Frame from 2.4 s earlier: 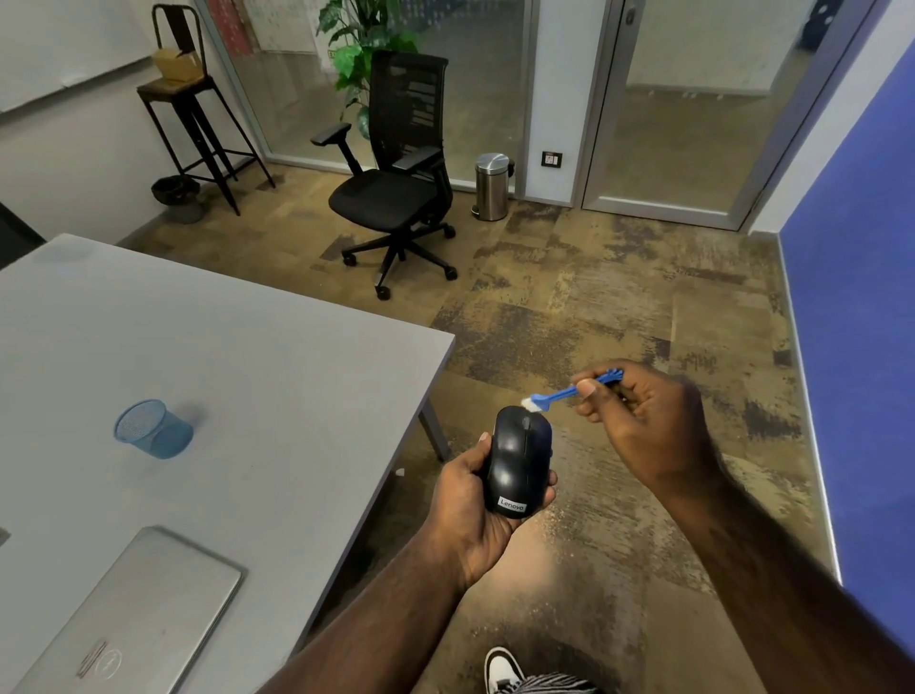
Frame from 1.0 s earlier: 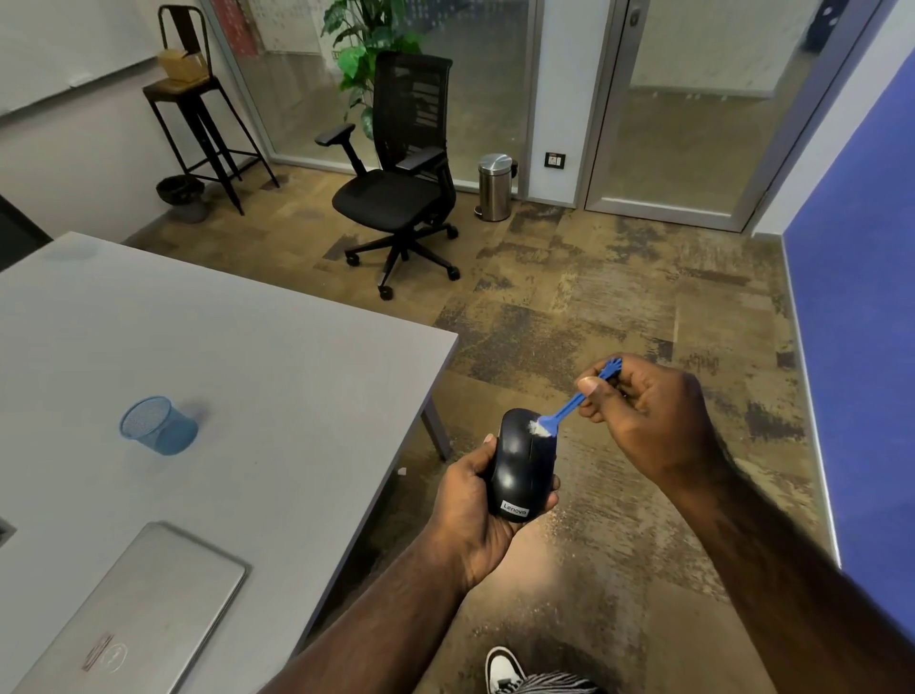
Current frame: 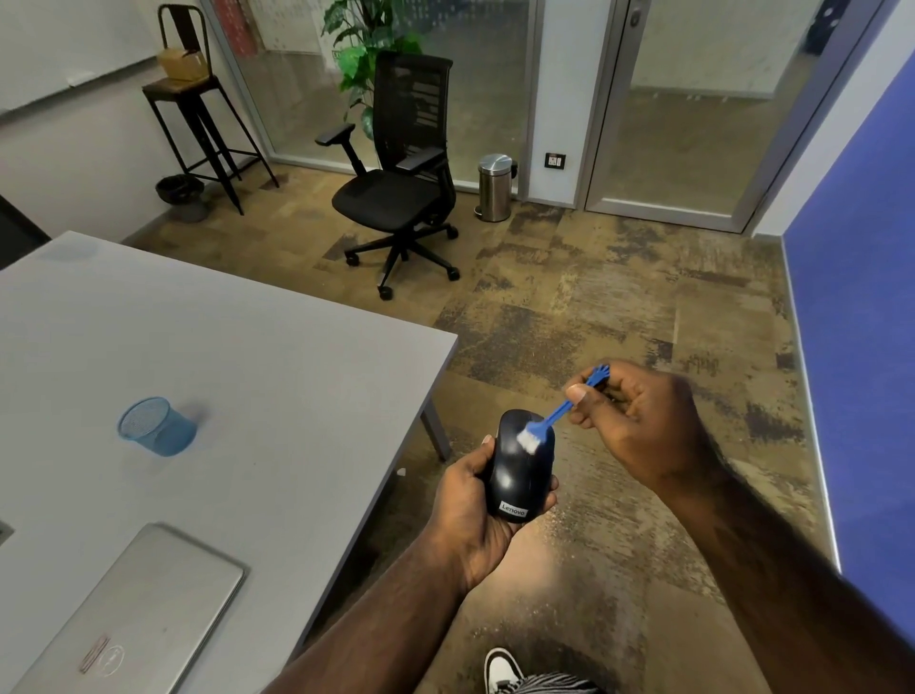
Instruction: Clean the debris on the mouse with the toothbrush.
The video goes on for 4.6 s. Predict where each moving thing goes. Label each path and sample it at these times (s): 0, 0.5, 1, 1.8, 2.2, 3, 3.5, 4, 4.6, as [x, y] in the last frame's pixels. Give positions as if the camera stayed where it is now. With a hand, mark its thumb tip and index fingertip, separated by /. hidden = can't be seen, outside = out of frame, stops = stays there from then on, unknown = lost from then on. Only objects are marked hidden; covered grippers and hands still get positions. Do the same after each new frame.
black Lenovo mouse: [520, 467] [517, 464] [516, 468] [512, 460] [513, 457] [502, 448] [498, 447] [500, 446] [519, 454]
blue toothbrush: [565, 408] [573, 396] [582, 395] [582, 393] [584, 403] [586, 416] [584, 411] [573, 422] [556, 418]
left hand: [498, 437]/[543, 451] [495, 437]/[546, 448] [495, 440]/[545, 453] [490, 436]/[543, 446] [489, 433]/[541, 443] [483, 430]/[533, 431] [483, 432]/[533, 431] [481, 428]/[532, 430] [495, 429]/[538, 436]
right hand: [574, 385]/[568, 389] [583, 380]/[576, 378] [591, 377]/[585, 373] [592, 380]/[586, 373] [596, 393]/[588, 392] [603, 405]/[592, 404] [602, 402]/[591, 400] [590, 411]/[578, 411] [571, 413]/[556, 408]

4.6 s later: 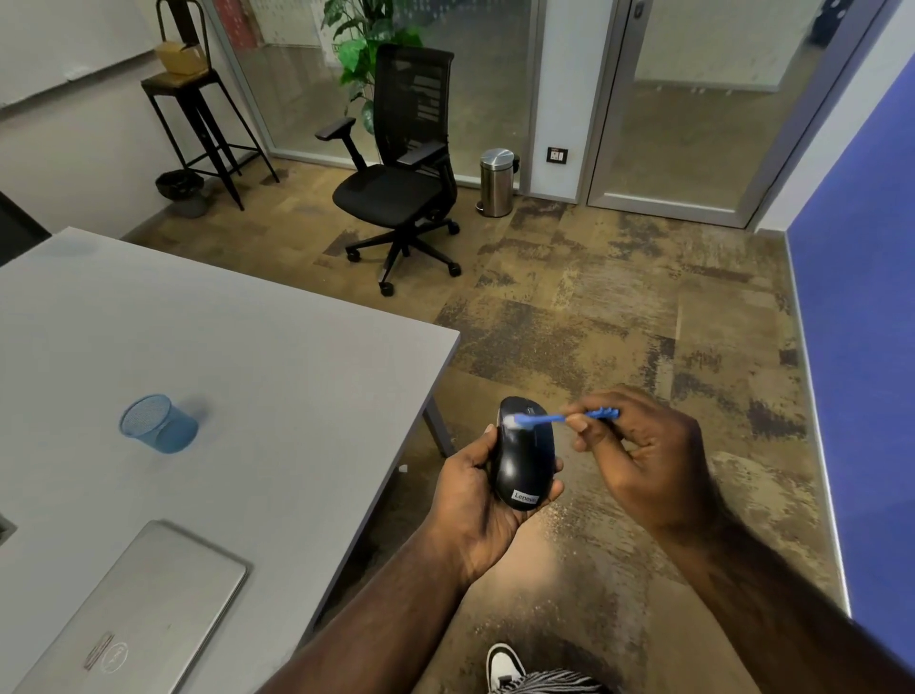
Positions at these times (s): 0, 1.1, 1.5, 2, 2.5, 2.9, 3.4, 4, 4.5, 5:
black Lenovo mouse: [523, 454] [518, 447] [507, 442] [498, 435] [523, 451] [525, 460] [522, 457] [516, 453] [514, 453] [478, 440]
blue toothbrush: [562, 418] [576, 455] [576, 462] [568, 489] [567, 408] [553, 432] [565, 404] [578, 414] [572, 384] [532, 439]
left hand: [499, 428]/[542, 435] [493, 422]/[534, 424] [479, 421]/[525, 423] [475, 418]/[527, 420] [500, 423]/[536, 428] [514, 439]/[537, 426] [506, 428]/[537, 426] [493, 426]/[540, 430] [491, 429]/[540, 430] [457, 422]/[502, 415]
right hand: [577, 413]/[562, 407] [589, 444]/[578, 442] [594, 454]/[582, 456] [583, 477]/[572, 481] [584, 403]/[574, 397] [565, 416]/[555, 415] [577, 391]/[569, 390] [592, 395]/[580, 395] [586, 375]/[575, 374] [540, 424]/[533, 430]

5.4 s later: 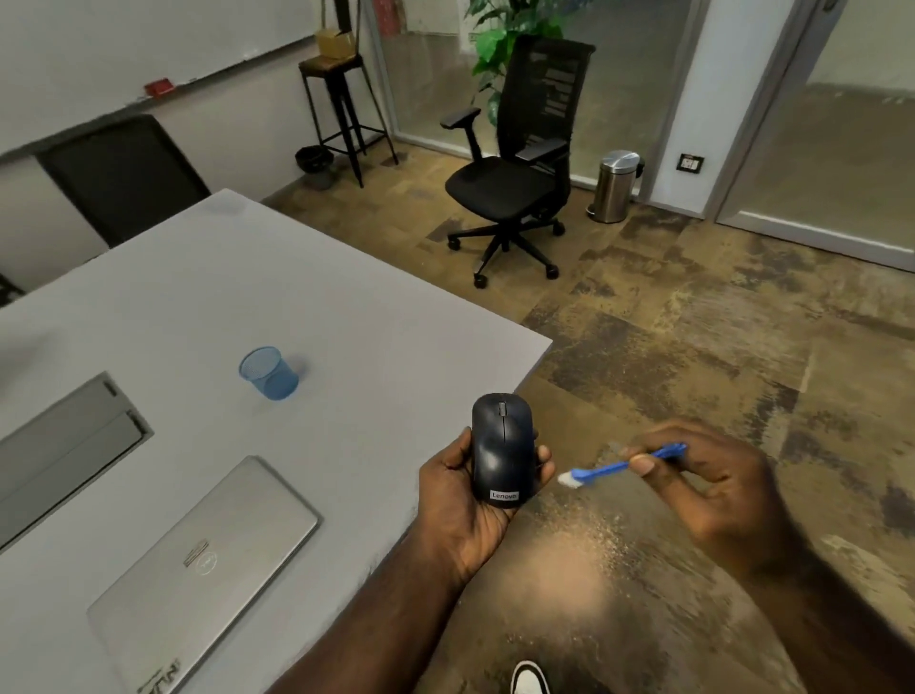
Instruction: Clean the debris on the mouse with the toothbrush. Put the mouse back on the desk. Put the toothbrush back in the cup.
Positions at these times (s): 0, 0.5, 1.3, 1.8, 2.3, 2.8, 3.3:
black Lenovo mouse: [503, 449] [361, 471] [256, 448] [307, 415] [341, 418] [339, 418] [333, 418]
blue toothbrush: [622, 465] [470, 418] [312, 409] [334, 395] [357, 406] [355, 404] [312, 366]
left hand: [485, 433]/[535, 432] [367, 464]/[382, 455] [268, 450]/[277, 441] [317, 420]/[319, 415] [346, 424]/[343, 431] [338, 421]/[331, 434] [261, 480]/[245, 466]
right hand: [633, 455]/[624, 457] [498, 427]/[492, 426] [320, 431]/[309, 430] [346, 404]/[338, 407] [369, 411]/[368, 415] [367, 409]/[365, 412] [319, 365]/[317, 362]

